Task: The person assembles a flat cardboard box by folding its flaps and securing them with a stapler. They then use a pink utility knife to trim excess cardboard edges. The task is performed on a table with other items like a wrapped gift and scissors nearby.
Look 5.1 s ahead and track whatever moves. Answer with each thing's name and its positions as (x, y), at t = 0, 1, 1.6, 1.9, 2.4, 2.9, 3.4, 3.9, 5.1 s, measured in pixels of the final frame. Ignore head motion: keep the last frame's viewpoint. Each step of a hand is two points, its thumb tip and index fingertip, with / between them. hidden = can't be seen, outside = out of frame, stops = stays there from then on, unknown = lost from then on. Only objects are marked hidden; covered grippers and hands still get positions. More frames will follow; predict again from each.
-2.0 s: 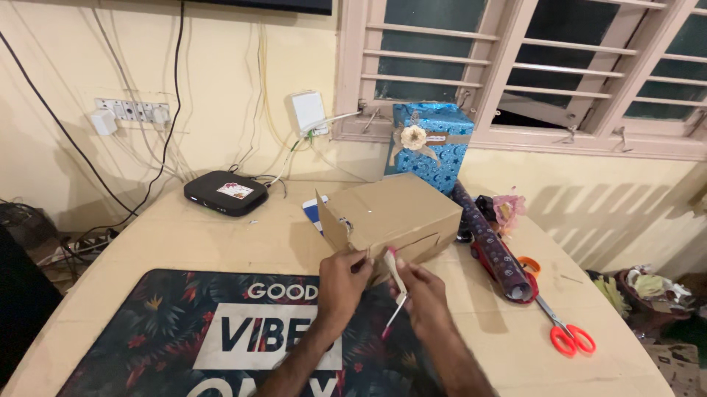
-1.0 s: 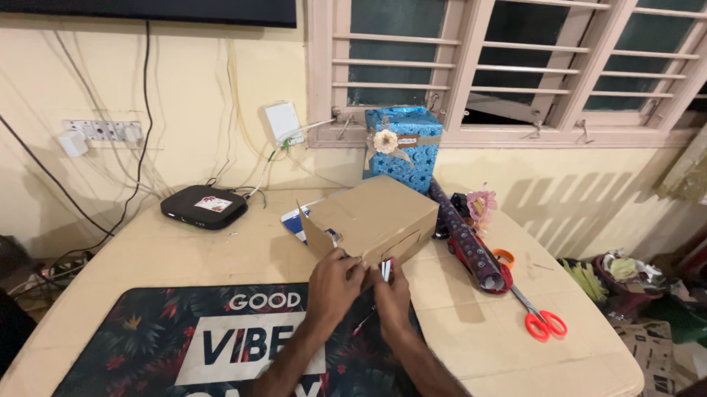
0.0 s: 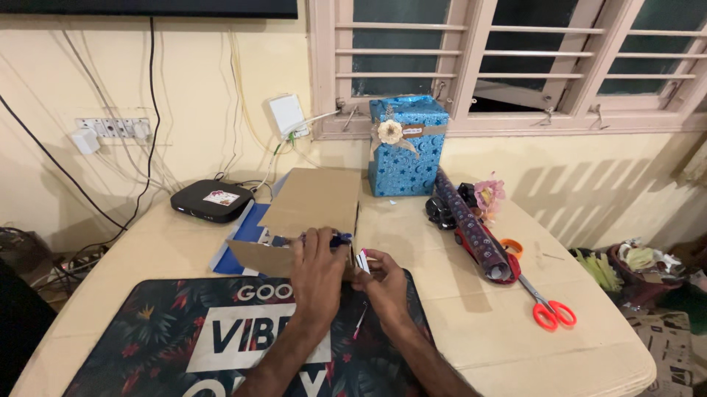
pink and white stapler: (363, 272) (368, 266) (369, 266) (368, 266) (370, 265) (368, 266) (382, 269) (373, 271) (365, 272)
left hand: (342, 261)/(343, 249) (356, 255)/(356, 245) (354, 253)/(356, 243) (354, 255)/(356, 243) (353, 255)/(355, 243) (354, 256)/(354, 245) (349, 257)/(352, 244) (348, 260)/(352, 240) (350, 255)/(353, 239)
right hand: (358, 270)/(363, 253) (362, 261)/(371, 246) (364, 261)/(372, 247) (364, 259)/(372, 245) (366, 261)/(372, 244) (362, 261)/(365, 246) (375, 261)/(384, 247) (369, 266)/(373, 249) (358, 271)/(364, 254)

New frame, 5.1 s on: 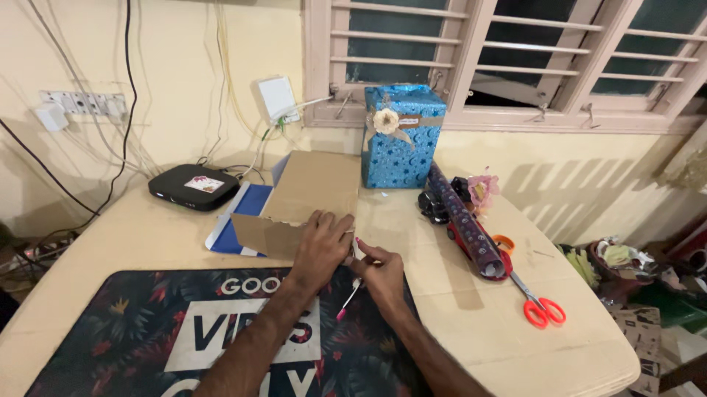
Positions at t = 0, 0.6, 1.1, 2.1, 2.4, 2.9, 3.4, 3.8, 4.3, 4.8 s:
pink and white stapler: (357, 262) (366, 265) (359, 268) (359, 270) (356, 269) (352, 280) (340, 314) stops
crumpled pink plastic bag: (483, 191) (483, 191) (483, 191) (483, 191) (483, 191) (483, 191) (483, 191) (483, 191) (490, 195) (498, 210)
left hand: (342, 245)/(345, 228) (339, 244)/(344, 229) (341, 243)/(343, 232) (342, 244)/(344, 230) (336, 243)/(339, 232) (309, 245)/(303, 233) (376, 251)/(377, 245) (387, 240)/(386, 238) stops
right hand: (349, 261)/(355, 244) (362, 261)/(367, 244) (354, 264)/(358, 249) (349, 265)/(350, 256) (348, 269)/(354, 253) (351, 269)/(363, 256) (453, 179)/(454, 177) (474, 159)/(474, 156) (465, 183)/(456, 181) (465, 182)/(466, 179)

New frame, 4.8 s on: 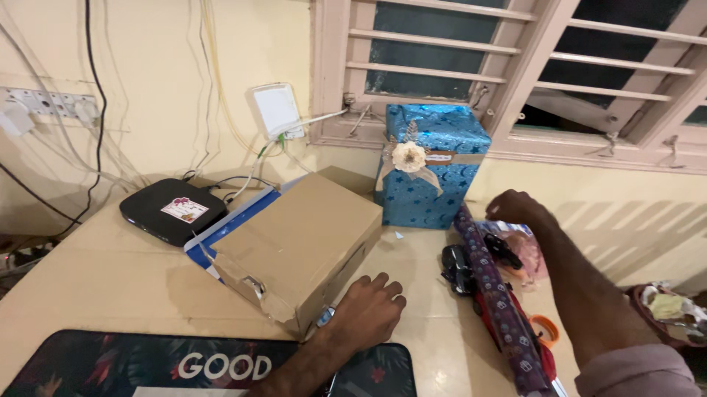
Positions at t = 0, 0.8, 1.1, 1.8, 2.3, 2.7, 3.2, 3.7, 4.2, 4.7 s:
small blue staple box: hidden (479, 237) (453, 255) (374, 309) (370, 331) (372, 332) (368, 333) (365, 334) (372, 347) (366, 340)
left hand: (391, 315)/(391, 310) (392, 314)/(392, 311) (393, 316)/(393, 312) (368, 297)/(380, 295) (370, 345)/(371, 326) (372, 353)/(370, 337) (374, 372)/(375, 359) (364, 369)/(368, 348) (376, 362)/(377, 366) (370, 358)/(366, 348)
right hand: (487, 220)/(489, 214) (481, 229)/(492, 231) (467, 233)/(481, 229) (374, 347)/(370, 291) (368, 383)/(371, 335) (371, 383)/(367, 333) (383, 355)/(379, 352) (386, 358)/(378, 344) (381, 366)/(369, 353) (375, 378)/(368, 354)

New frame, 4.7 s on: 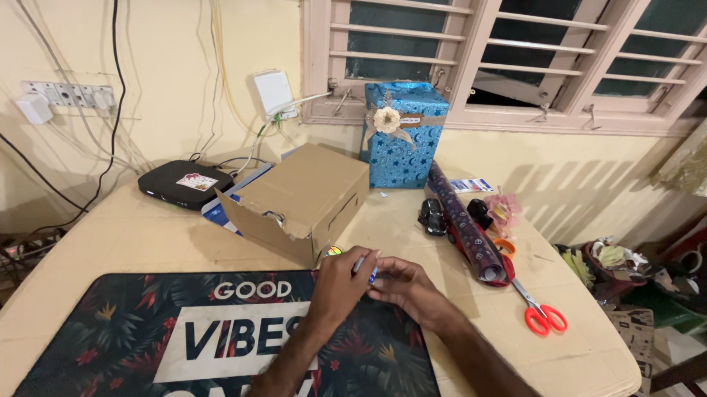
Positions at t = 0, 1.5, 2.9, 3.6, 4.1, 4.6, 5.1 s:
pink and white stapler: (337, 313) (337, 313) (337, 313) (337, 313) (337, 313) (337, 313) (354, 276)
small blue staple box: (368, 271) (375, 261) (378, 265) (372, 266) (412, 253) (532, 269) (527, 268)
left hand: (377, 255)/(373, 253) (371, 258)/(375, 259) (381, 268)/(384, 257) (370, 260)/(374, 251) (380, 256)/(376, 242) (352, 263)/(341, 270) (353, 288)/(343, 276)
right hand: (379, 281)/(373, 266) (393, 260)/(386, 264) (394, 262)/(388, 266) (381, 278)/(374, 257) (431, 251)/(430, 242) (539, 256)/(541, 258) (395, 251)/(386, 250)

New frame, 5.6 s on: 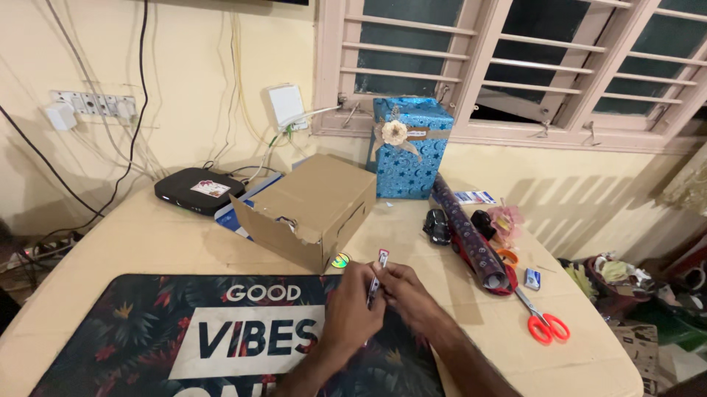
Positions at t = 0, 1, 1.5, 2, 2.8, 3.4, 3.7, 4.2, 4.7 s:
pink and white stapler: (377, 276) (380, 280) (378, 278) (380, 269) (387, 313) (375, 313) (366, 300) (366, 291) (359, 288)
left hand: (376, 290)/(369, 271) (385, 281)/(382, 274) (383, 277)/(381, 266) (356, 259)/(357, 260) (359, 275)/(364, 268) (357, 278)/(363, 270) (358, 278)/(363, 275) (357, 278)/(363, 275) (350, 274)/(355, 271)
right hand: (374, 266)/(363, 276) (394, 259)/(381, 275) (388, 263)/(386, 274) (402, 257)/(400, 262) (369, 285)/(362, 271) (370, 293)/(359, 268) (377, 294)/(361, 278) (367, 300)/(365, 285) (364, 303)/(371, 297)

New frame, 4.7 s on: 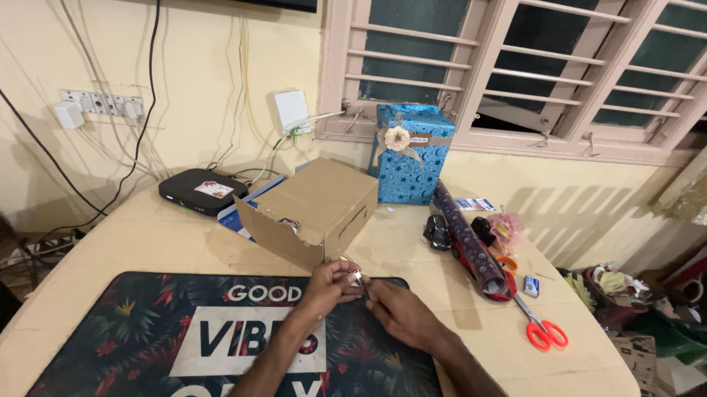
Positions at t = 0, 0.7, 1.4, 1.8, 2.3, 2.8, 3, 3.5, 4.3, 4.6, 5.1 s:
pink and white stapler: (365, 289) (376, 313) (368, 294) (364, 292) (375, 303) (375, 296) (376, 297) (368, 291) (362, 282) (360, 280) (354, 280)
strip of metal staples: hidden hidden hidden hidden (378, 279) (386, 267) (373, 277) (364, 281) hidden hidden hidden
right hand: (369, 304)/(376, 298) (368, 303)/(360, 278) (364, 308)/(367, 290) (370, 306)/(371, 297) (386, 286)/(383, 281) (393, 270)/(383, 263) (386, 272)/(380, 266) (371, 290)/(372, 279) (366, 294)/(367, 285) (364, 296)/(357, 280) (365, 295)/(369, 273)

